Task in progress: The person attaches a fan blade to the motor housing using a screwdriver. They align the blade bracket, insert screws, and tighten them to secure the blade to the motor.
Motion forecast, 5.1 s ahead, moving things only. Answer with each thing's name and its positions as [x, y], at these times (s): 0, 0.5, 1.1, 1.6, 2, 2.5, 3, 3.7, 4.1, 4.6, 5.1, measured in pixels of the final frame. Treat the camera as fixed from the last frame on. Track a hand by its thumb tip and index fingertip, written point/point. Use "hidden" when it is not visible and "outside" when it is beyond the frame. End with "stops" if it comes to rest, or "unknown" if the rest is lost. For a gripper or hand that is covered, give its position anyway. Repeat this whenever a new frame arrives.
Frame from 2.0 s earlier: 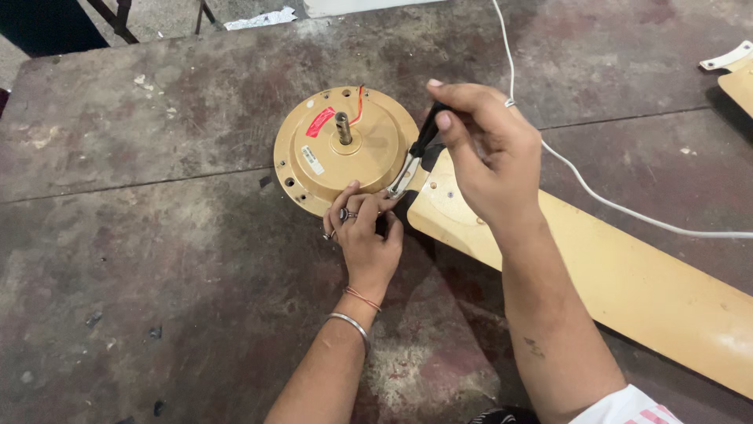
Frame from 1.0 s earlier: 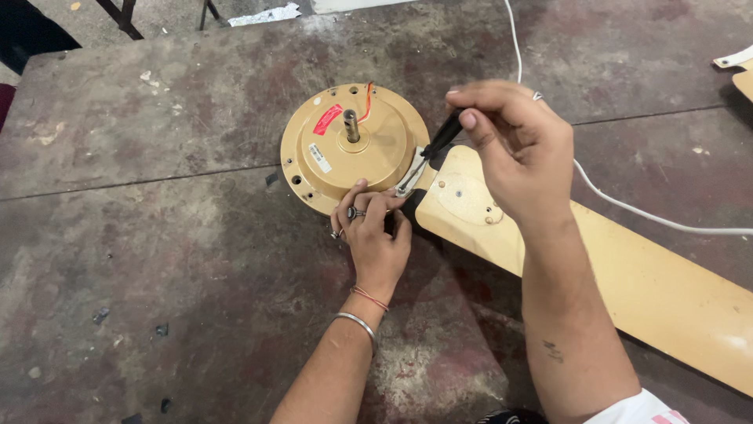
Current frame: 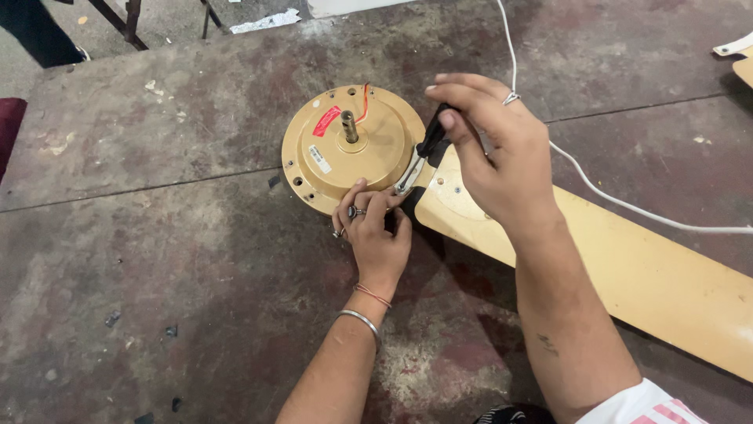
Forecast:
right hand: [446, 116]/[441, 97] [458, 113]/[448, 89] [417, 123]/[423, 94] [381, 152]/[380, 118] [417, 123]/[420, 85] [424, 119]/[428, 92] [434, 108]/[431, 85] [461, 106]/[455, 90] [451, 104]/[447, 84] [432, 120]/[441, 99] [440, 120]/[439, 93]

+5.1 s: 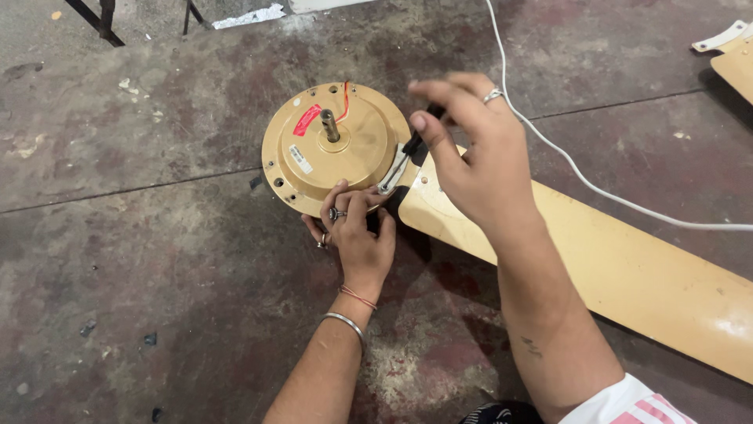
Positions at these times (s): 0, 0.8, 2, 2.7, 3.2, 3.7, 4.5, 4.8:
right hand: [420, 118]/[418, 91] [415, 110]/[421, 83] [410, 124]/[405, 71] [410, 123]/[405, 69] [408, 132]/[403, 99] [408, 128]/[407, 101] [406, 138]/[397, 111] [406, 135]/[397, 108]

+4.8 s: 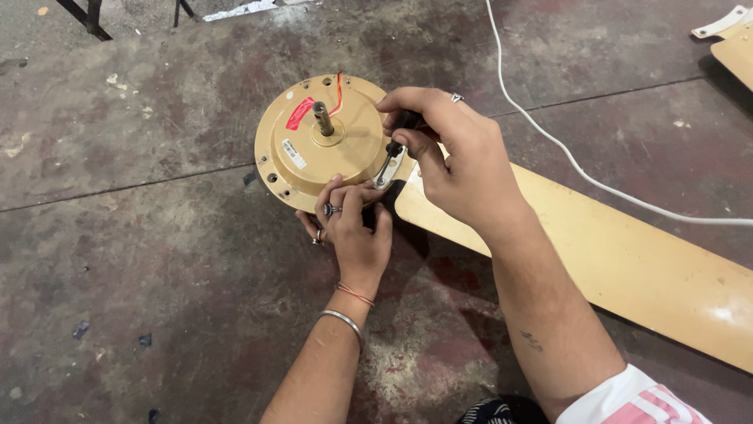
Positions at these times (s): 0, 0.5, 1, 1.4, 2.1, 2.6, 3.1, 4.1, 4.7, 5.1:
black-handled screwdriver: [395, 146] [395, 146] [396, 146] [405, 141] [399, 139] [402, 135] [408, 134] [396, 150] [395, 149] [391, 155]
right hand: [399, 129]/[390, 101] [400, 134]/[387, 104] [402, 134]/[389, 102] [413, 129]/[405, 102] [393, 125]/[407, 97] [418, 126]/[397, 92] [423, 116]/[408, 94] [406, 140]/[390, 118] [407, 138]/[391, 116] [399, 146]/[385, 124]

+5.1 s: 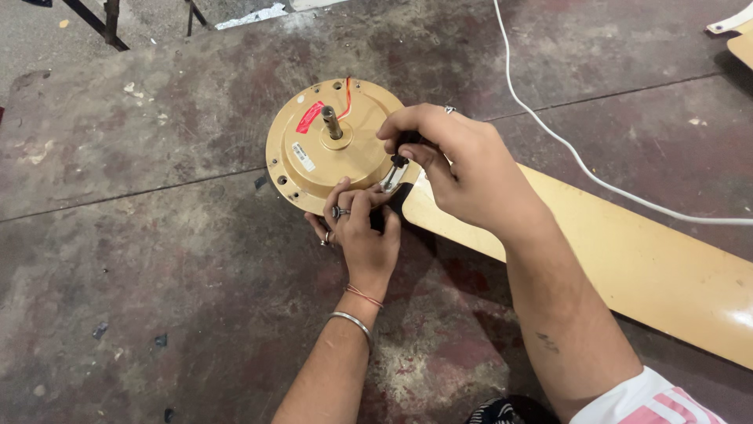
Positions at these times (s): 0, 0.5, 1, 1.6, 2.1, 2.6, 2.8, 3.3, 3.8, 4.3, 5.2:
black-handled screwdriver: [400, 158] [404, 154] [407, 147] [405, 145] [409, 141] [410, 138] [403, 143] [403, 142] [401, 153] [406, 143] [404, 143]
right hand: [407, 149]/[393, 128] [414, 143]/[400, 122] [397, 133]/[412, 101] [409, 126]/[400, 93] [394, 119]/[427, 98] [401, 126]/[410, 66] [391, 132]/[397, 75] [388, 132]/[400, 77] [384, 144]/[389, 87] [394, 128]/[408, 87] [391, 127]/[403, 88]

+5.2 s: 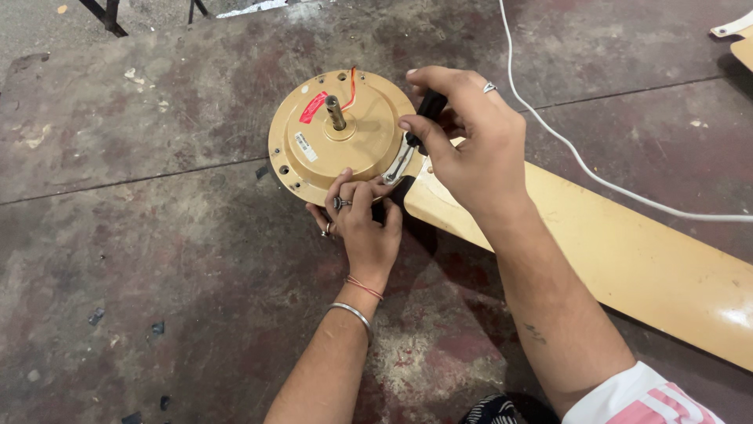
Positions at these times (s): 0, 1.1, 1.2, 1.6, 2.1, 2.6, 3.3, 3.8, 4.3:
black-handled screwdriver: [415, 134] [422, 130] [421, 130] [428, 126] [421, 130] [420, 132] [407, 131] [411, 131] [413, 132]
left hand: [389, 203]/[389, 193] [389, 202]/[355, 170] [388, 202]/[358, 172] [388, 201]/[360, 173] [389, 200]/[366, 177] stops
right hand: [402, 117]/[417, 78] [422, 121]/[436, 79] [417, 123]/[437, 84] [428, 111]/[443, 71] [425, 120]/[425, 75] [422, 122]/[421, 75] [410, 123]/[405, 75] [407, 126]/[417, 81] [410, 126]/[412, 73]

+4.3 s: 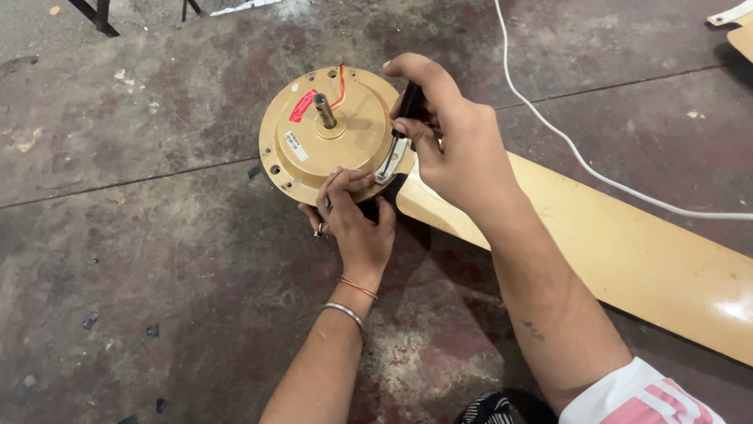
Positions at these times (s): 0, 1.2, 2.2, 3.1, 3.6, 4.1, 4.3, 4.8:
black-handled screwdriver: [400, 127] [419, 126] [413, 124] [395, 141] [423, 129] [476, 91] [450, 111] [553, 177]
tan fan blade with white bracket: [600, 245] [600, 245] [600, 245] [600, 245] [600, 245] [600, 245] [600, 245] [636, 287]
left hand: [380, 199]/[359, 174] [382, 199]/[360, 175] [379, 198]/[356, 172] [381, 198]/[359, 174] [385, 202]/[365, 178] [381, 202]/[367, 178] [384, 204]/[379, 172] [378, 202]/[380, 170]
right hand: [397, 121]/[396, 67] [411, 114]/[435, 60] [414, 105]/[416, 53] [398, 131]/[387, 99] [417, 111]/[445, 66] [468, 99]/[463, 45] [437, 118]/[418, 91] [461, 171]/[490, 161]

